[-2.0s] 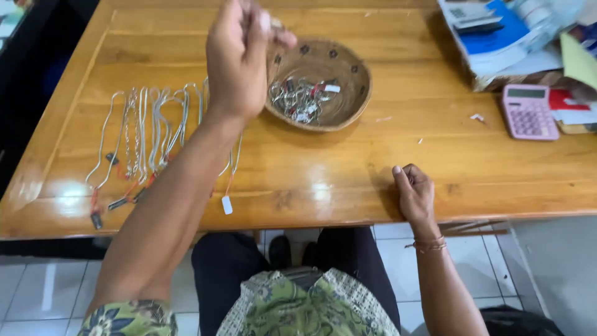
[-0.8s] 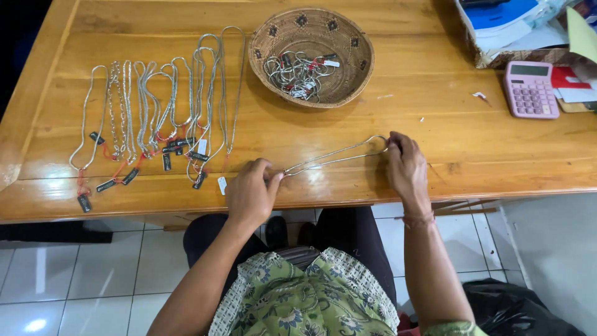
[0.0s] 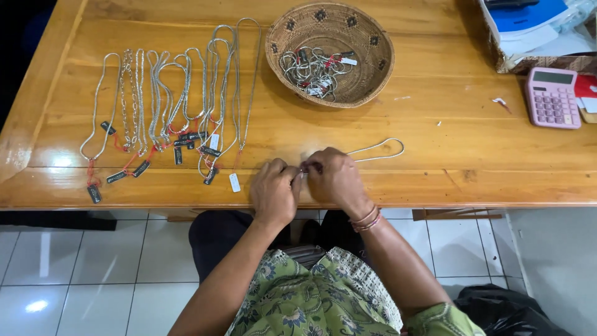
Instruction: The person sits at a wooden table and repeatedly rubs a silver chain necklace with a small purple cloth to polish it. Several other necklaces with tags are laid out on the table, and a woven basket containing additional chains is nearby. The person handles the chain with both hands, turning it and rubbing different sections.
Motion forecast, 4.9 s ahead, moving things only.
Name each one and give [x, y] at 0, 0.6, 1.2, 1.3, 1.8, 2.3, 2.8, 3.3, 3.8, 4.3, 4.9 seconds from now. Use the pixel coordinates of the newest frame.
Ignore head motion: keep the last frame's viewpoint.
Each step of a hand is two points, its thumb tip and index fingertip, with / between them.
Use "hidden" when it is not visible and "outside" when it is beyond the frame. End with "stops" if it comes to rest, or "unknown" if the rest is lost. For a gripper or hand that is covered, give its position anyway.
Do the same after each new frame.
silver chain necklace with tag: [353, 156] [326, 161] [321, 163] [356, 154] [351, 154] [353, 156] [343, 161] [374, 151] [374, 152] [372, 157] [347, 164]
small purple polishing cloth: [307, 168] [330, 155] [328, 161] [313, 168] [306, 167] [310, 171] [354, 160] [335, 163] [335, 165] [326, 169] [422, 163]
left hand: [301, 174]/[298, 175] [301, 174]/[295, 177] [301, 175]/[298, 176] [301, 175]/[300, 177] [298, 174]/[298, 178] [300, 174]/[300, 178] [301, 179]/[299, 173] [316, 171]/[310, 172] [317, 172]/[309, 175] [317, 172]/[309, 177] [304, 186]/[301, 183]
right hand: [310, 170]/[308, 166] [333, 160]/[333, 155] [329, 167]/[328, 163] [309, 171]/[306, 166] [306, 174]/[304, 171] [312, 174]/[309, 170] [357, 164]/[355, 158] [336, 167]/[334, 165] [334, 170]/[333, 165] [330, 172]/[328, 169] [429, 167]/[418, 160]

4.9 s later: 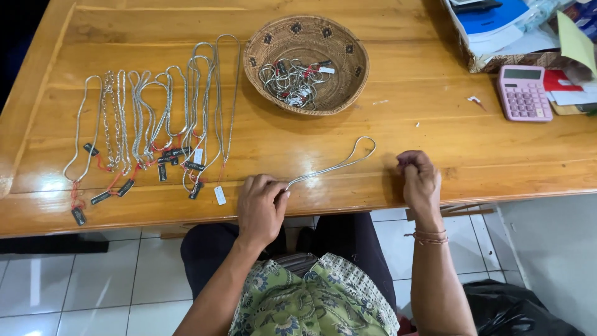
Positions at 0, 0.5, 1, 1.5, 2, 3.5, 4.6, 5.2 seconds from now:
small purple polishing cloth: [402, 163] [379, 169] [434, 238] [400, 233] hidden [308, 188] [309, 209] [317, 186]
left hand: [288, 193]/[285, 190] [286, 185]/[283, 187] [285, 185]/[282, 189] [275, 182]/[275, 183] [298, 168]/[297, 168] [305, 187]/[305, 188] [298, 209]/[294, 210] [278, 189]/[275, 187]
right hand: [409, 167]/[398, 161] [380, 168]/[371, 164] [446, 237]/[434, 243] [414, 223]/[406, 233] [335, 168]/[334, 163] [307, 206]/[311, 185] [310, 214]/[310, 212] [319, 188]/[310, 182]

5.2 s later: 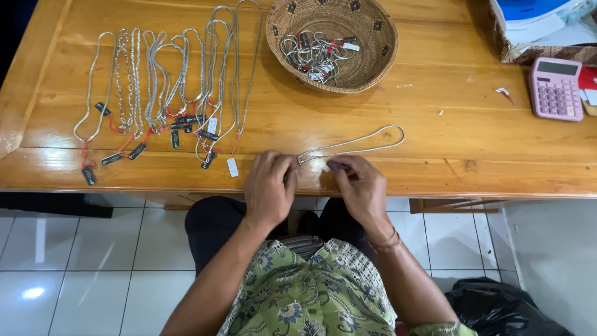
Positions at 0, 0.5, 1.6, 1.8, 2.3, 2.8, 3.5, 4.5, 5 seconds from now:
silver chain necklace with tag: [349, 147] [356, 139] [342, 138] [331, 140] [341, 140] [339, 140] [341, 141] [329, 140] [326, 141]
small purple polishing cloth: [336, 166] [320, 159] [309, 159] [331, 153] [309, 162] [308, 161] [311, 163] [333, 150] [331, 147]
left hand: [295, 167]/[292, 164] [294, 164]/[288, 166] [304, 165]/[302, 168] [302, 164]/[303, 166] [302, 164]/[299, 168] [300, 170]/[301, 170] [300, 171]/[303, 168] [307, 168]/[306, 152] [304, 171]/[299, 162]
right hand: [337, 169]/[329, 162] [323, 158]/[321, 159] [313, 161]/[306, 161] [337, 155]/[331, 154] [311, 166]/[306, 166] [316, 163]/[312, 166] [314, 169]/[313, 171] [337, 154]/[334, 154] [331, 153]/[335, 150]

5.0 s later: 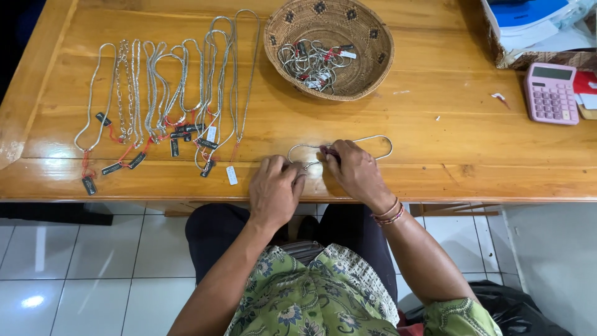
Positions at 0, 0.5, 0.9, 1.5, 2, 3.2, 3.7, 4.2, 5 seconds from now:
silver chain necklace with tag: [325, 147] [340, 143] [339, 144] [336, 146] [336, 148] [335, 151] [332, 155] [332, 163] [350, 150]
small purple polishing cloth: [329, 153] [314, 161] [319, 164] [329, 162] [343, 164] [345, 164] [350, 148] [345, 146] [306, 168]
left hand: [302, 177]/[298, 169] [306, 167]/[302, 167] [300, 166]/[301, 164] [305, 171]/[302, 168] [302, 177]/[309, 170] [312, 184]/[312, 174] [315, 185]/[312, 175] [316, 195]/[307, 178] [318, 198]/[305, 178]
right hand: [330, 159]/[334, 156] [315, 167]/[315, 163] [320, 172]/[324, 167] [332, 173]/[332, 169] [339, 172]/[339, 165] [341, 167]/[342, 162] [346, 151]/[347, 146] [345, 148]/[347, 146] [305, 174]/[305, 171]

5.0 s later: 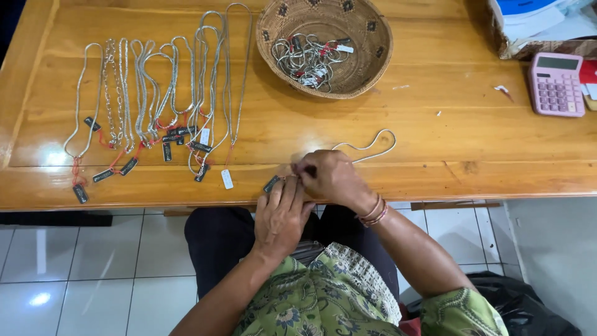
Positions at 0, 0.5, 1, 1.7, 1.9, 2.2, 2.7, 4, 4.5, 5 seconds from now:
silver chain necklace with tag: [347, 151] [351, 149] [316, 171] [339, 162] [339, 163] [340, 162] [345, 161] [334, 166] [359, 153] [343, 166]
small purple polishing cloth: [302, 170] [310, 166] [322, 159] [363, 142] [366, 145] [355, 155] [367, 155] [343, 156] [331, 169] [348, 168]
left hand: [315, 201]/[302, 181] [317, 202]/[302, 181] [318, 203]/[302, 182] [317, 202]/[305, 181] [313, 194]/[307, 179] [313, 179]/[306, 172] [311, 175]/[306, 166] [307, 176]/[304, 169] stops
right hand: [302, 177]/[302, 173] [308, 173]/[307, 170] [322, 162]/[321, 160] [364, 147]/[366, 141] [367, 151]/[369, 145] [356, 160]/[356, 152] [367, 161]/[368, 158] [343, 162]/[340, 158] [332, 176]/[329, 172] [346, 175]/[346, 171]

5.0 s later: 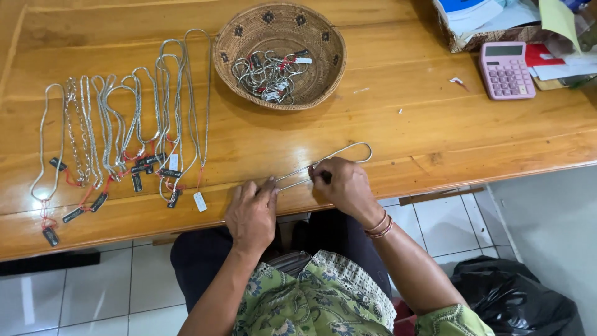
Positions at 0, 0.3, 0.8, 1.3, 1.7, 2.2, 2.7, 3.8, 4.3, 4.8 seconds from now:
silver chain necklace with tag: [310, 173] [314, 170] [321, 168] [314, 173] [315, 173] [313, 174] [312, 173] [312, 178] [322, 148] [326, 139]
small purple polishing cloth: [316, 174] [361, 158] [339, 169] [337, 165] [355, 156] [347, 161] [340, 163] [325, 177] [388, 154] [389, 138]
left hand: [277, 188]/[273, 183] [271, 184]/[268, 177] [319, 182]/[314, 176] [312, 190]/[306, 191] [308, 195]/[302, 196] [297, 205]/[290, 209] [288, 209]/[280, 212] [305, 152]/[301, 149] [269, 134]/[275, 124] [267, 132]/[265, 131]
right hand: [315, 181]/[314, 177] [361, 163]/[363, 157] [340, 173]/[338, 165] [338, 171]/[335, 166] [355, 163]/[354, 157] [348, 166]/[345, 161] [341, 169]/[338, 164] [324, 185]/[324, 182] [395, 157]/[391, 155] [394, 138]/[395, 134]

